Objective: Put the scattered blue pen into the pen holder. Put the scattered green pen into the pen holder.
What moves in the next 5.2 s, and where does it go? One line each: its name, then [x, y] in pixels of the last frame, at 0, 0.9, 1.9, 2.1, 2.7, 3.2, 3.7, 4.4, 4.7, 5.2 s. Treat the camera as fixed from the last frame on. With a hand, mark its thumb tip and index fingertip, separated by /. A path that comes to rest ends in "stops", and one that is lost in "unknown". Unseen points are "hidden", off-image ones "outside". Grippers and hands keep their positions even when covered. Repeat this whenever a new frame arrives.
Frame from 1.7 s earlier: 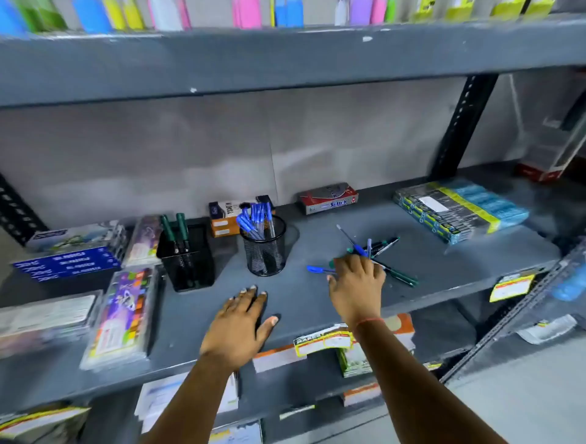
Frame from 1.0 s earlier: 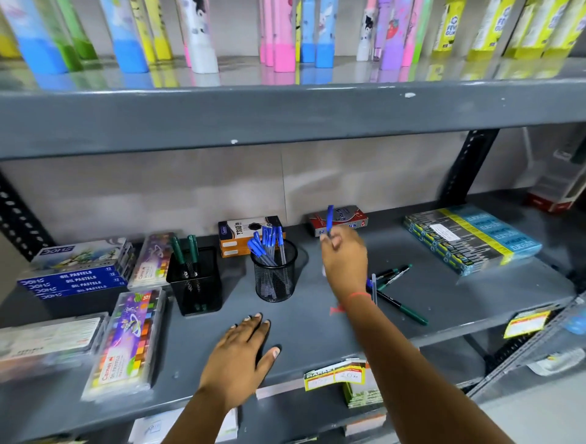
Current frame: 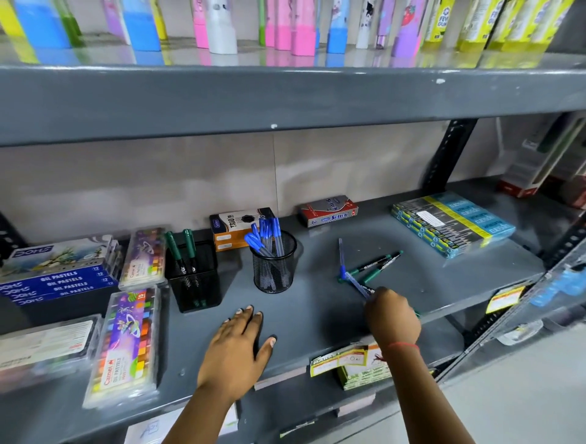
blue ballpoint pen: [361, 287] [277, 222] hidden hidden hidden hidden hidden hidden hidden hidden
blue ballpoint pen: [342, 259] [342, 259] [316, 271] [315, 232] [306, 200] hidden hidden hidden hidden hidden
green pen: [366, 266] [366, 266] [366, 266] [366, 266] [366, 266] [366, 266] [352, 279] [206, 225] [204, 248] [204, 248]
green pen: [391, 296] [391, 296] [391, 296] [391, 296] [391, 296] [391, 296] [391, 296] [391, 296] [391, 296] [353, 297]
left hand: [272, 334]/[261, 305] [260, 329]/[248, 302] [260, 328]/[249, 301] [261, 328]/[248, 301] [261, 328]/[248, 301] [260, 327]/[248, 301] [259, 328]/[248, 302] [231, 339]/[217, 314] stops
right hand: [377, 303]/[376, 303] [277, 229]/[283, 227] [324, 257]/[317, 250] [333, 232]/[327, 222] [301, 202]/[295, 208] [316, 233]/[315, 242] [353, 263]/[349, 250] [209, 238]/[201, 191] [262, 238]/[258, 228] [367, 303]/[366, 294]

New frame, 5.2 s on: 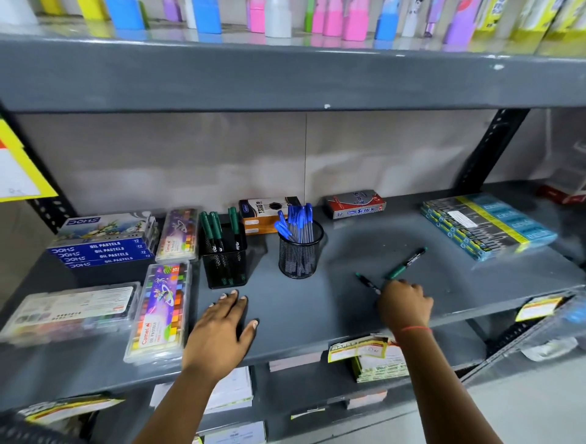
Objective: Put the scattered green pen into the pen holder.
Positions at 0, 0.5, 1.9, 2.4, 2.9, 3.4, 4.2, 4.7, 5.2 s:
green pen: [376, 290] [331, 280] hidden hidden hidden hidden hidden hidden hidden
green pen: [407, 264] [407, 264] [407, 264] [377, 267] [351, 291] [306, 199] hidden hidden hidden
right hand: [390, 297]/[389, 288] [336, 290]/[340, 284] [371, 245]/[381, 241] [392, 286]/[391, 276] [351, 276]/[371, 276] [298, 215]/[299, 214] [262, 224]/[288, 183] [285, 213]/[289, 198] [280, 199]/[292, 194]

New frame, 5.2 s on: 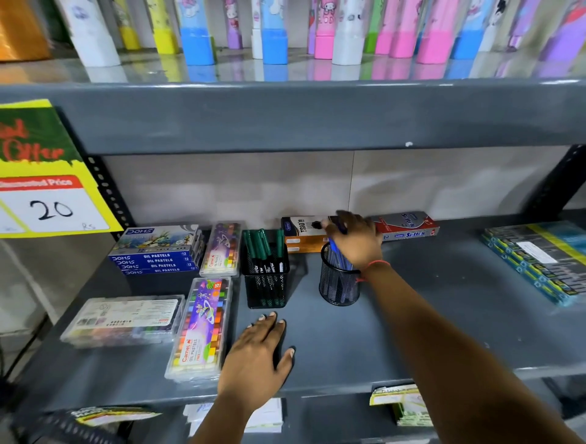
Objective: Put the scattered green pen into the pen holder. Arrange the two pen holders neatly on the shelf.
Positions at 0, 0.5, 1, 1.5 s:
round black mesh pen holder: [341, 278] [341, 278] [343, 274] [362, 314]
square black mesh pen holder: [266, 279] [266, 279] [265, 274] [279, 318]
left hand: [293, 343]/[284, 309] [288, 299]/[231, 283] [292, 286]/[244, 277] [307, 336]/[260, 320]
right hand: [324, 221]/[336, 215] [339, 300]/[377, 273] [319, 287]/[348, 262] [334, 331]/[370, 299]

